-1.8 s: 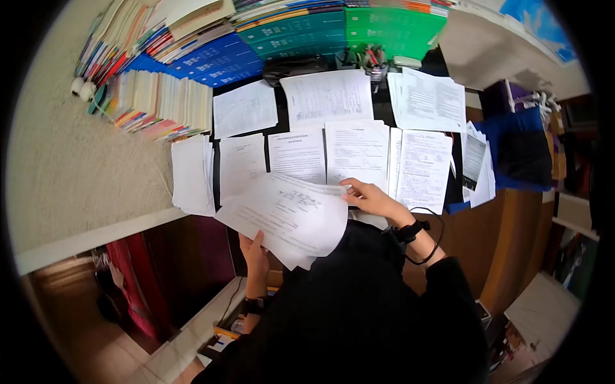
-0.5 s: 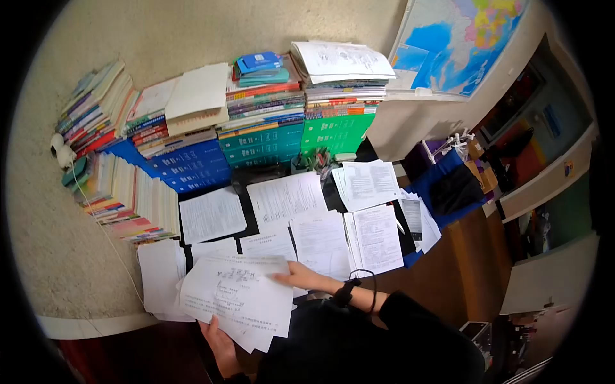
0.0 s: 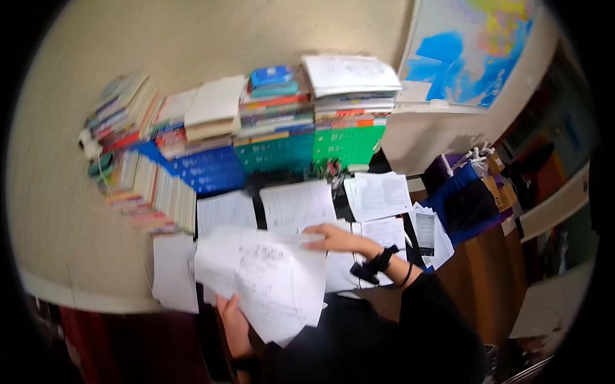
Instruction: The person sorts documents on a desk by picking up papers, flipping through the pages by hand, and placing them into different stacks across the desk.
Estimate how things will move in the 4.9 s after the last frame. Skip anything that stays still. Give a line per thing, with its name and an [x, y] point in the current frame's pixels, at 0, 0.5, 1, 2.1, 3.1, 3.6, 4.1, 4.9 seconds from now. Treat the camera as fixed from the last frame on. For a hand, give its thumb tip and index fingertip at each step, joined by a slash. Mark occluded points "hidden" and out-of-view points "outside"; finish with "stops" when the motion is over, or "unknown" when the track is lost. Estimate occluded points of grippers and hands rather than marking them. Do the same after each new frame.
sheet with diagram and handwritten notes: [264, 276] [288, 248] [356, 54] [354, 84] stops
printed worksheet with title and graphs: hidden [278, 320] [244, 268] [229, 300] [313, 297] [377, 274] [395, 260] [381, 278]
thick stapled text document: hidden hidden hidden hidden [241, 260] [281, 252] [316, 262] [321, 309]
left hand: [237, 291]/[225, 270] [258, 275]/[248, 254] [235, 276]/[222, 258] [228, 309]/[214, 285] [272, 286]/[261, 271] [305, 281]/[304, 266] [330, 288]/[340, 277] [312, 309]/[315, 308]
right hand: [307, 246]/[304, 233] [328, 215]/[321, 212] [377, 83]/[378, 77] [281, 267]/[271, 270] [344, 258]/[343, 234] [377, 266]/[374, 242] [393, 268]/[388, 252] [379, 273]/[376, 270]

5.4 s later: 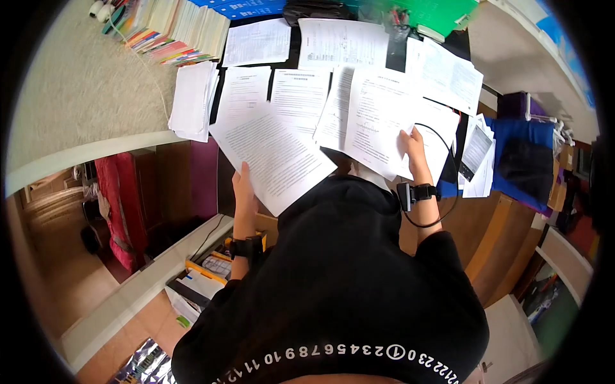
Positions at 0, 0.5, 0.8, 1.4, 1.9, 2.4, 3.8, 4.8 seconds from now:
printed worksheet with title and graphs: [382, 120] [365, 107] [354, 111] stops
thick stapled text document: [272, 156] [230, 122] [211, 116] [235, 108] [235, 107] [276, 104] [271, 123] [319, 129]
left hand: [245, 163]/[251, 159] [200, 143]/[212, 134] [183, 135]/[197, 125] [197, 117]/[214, 111] [199, 112]/[218, 105] [234, 105]/[253, 97] [277, 173]/[279, 161] [267, 167]/[265, 146]
right hand: [402, 132]/[401, 123] [385, 124]/[390, 122] [365, 113]/[368, 112] [285, 127]/[295, 112] [286, 121]/[295, 99] [335, 128]/[342, 98] [263, 192]/[245, 174] [403, 120]/[394, 111]

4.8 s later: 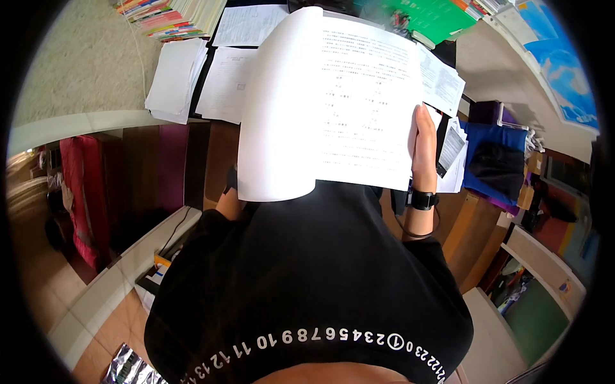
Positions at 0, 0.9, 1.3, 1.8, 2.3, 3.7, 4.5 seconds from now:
thick stapled text document: [341, 108] [349, 109] [342, 97] [329, 91] [286, 83] [342, 93] [347, 93]
left hand: [280, 142]/[278, 119] [313, 101]/[308, 68] [308, 97]/[298, 64] [293, 90]/[279, 56] [273, 86]/[280, 95] [298, 64]/[314, 69] [243, 71]/[263, 66]
right hand: [420, 108]/[407, 100] [402, 111]/[391, 103] [402, 113]/[390, 102] [391, 110]/[374, 93] [277, 129]/[310, 74] [382, 116]/[386, 103] [430, 129]/[430, 116]

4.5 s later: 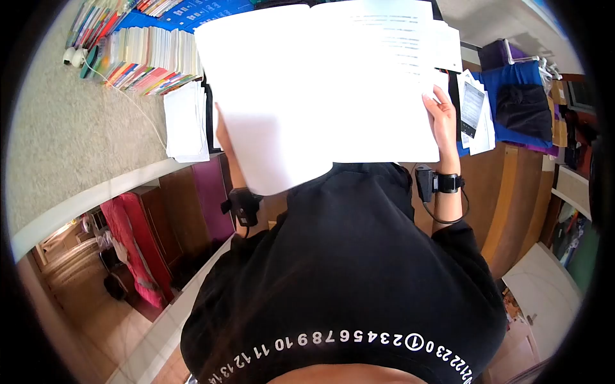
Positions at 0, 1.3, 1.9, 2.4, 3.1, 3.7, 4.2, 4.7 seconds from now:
thick stapled text document: [327, 91] [324, 99] [319, 85] [346, 80] [389, 80] [424, 40] stops
left hand: [222, 109]/[240, 98] [227, 100]/[242, 89] [220, 94]/[241, 86] [285, 88]/[269, 70] [337, 78]/[333, 68] [265, 165]/[261, 161] [192, 125]/[177, 124] [181, 126]/[178, 127]
right hand: [424, 97]/[420, 83] [427, 97]/[425, 83] [417, 101]/[412, 86] [396, 97]/[390, 83] [428, 91]/[427, 84] [434, 65]/[431, 65] [395, 121]/[395, 121] [295, 102]/[296, 102]

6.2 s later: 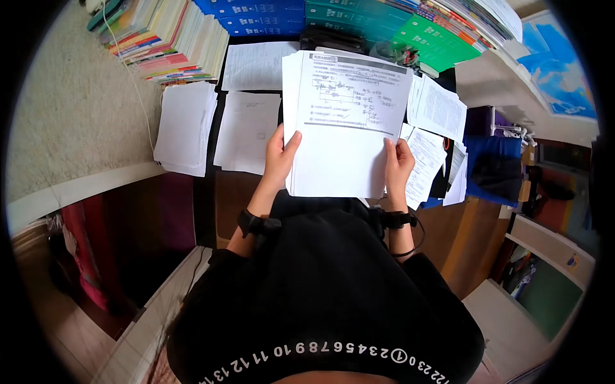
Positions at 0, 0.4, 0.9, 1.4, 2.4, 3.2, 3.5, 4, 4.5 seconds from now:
half-blank worksheet with circuit diagram: [346, 125] [395, 129] [407, 116] [400, 119] [414, 142] [419, 163] stops
densely printed sheets: [289, 106] [337, 96] [349, 111] [347, 105] [299, 139] [289, 140] [300, 144] [323, 145] [346, 145]
left hand: [299, 133]/[301, 126] [335, 129]/[333, 113] [349, 120]/[343, 97] [334, 106]/[337, 101] [273, 127]/[272, 123] [267, 137]/[266, 134] [274, 143]/[273, 138] [290, 140]/[289, 128] [320, 138]/[319, 125]
right hand: [389, 140]/[387, 148] [428, 154]/[420, 151] [437, 144]/[431, 137] [434, 139]/[428, 133] [441, 166]/[437, 161] [409, 163]/[409, 161] [387, 157]/[390, 155] [394, 164]/[397, 162] [397, 182]/[412, 172]

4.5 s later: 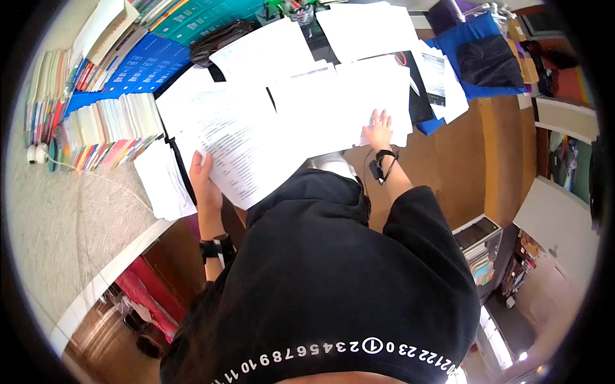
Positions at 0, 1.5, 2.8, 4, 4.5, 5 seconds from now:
densely printed sheets: [240, 144] [239, 147] [207, 176] [199, 164] [193, 161] [245, 141]
left hand: [210, 155]/[209, 142] [200, 146]/[202, 143] [195, 153]/[207, 150] [188, 174]/[198, 168] [176, 173]/[187, 164] [214, 158]/[221, 148]
right hand: [365, 129]/[376, 110] [280, 92]/[262, 90] [208, 171]/[195, 166] [204, 126]/[202, 105] [221, 151]/[222, 149] [295, 137]/[300, 118]

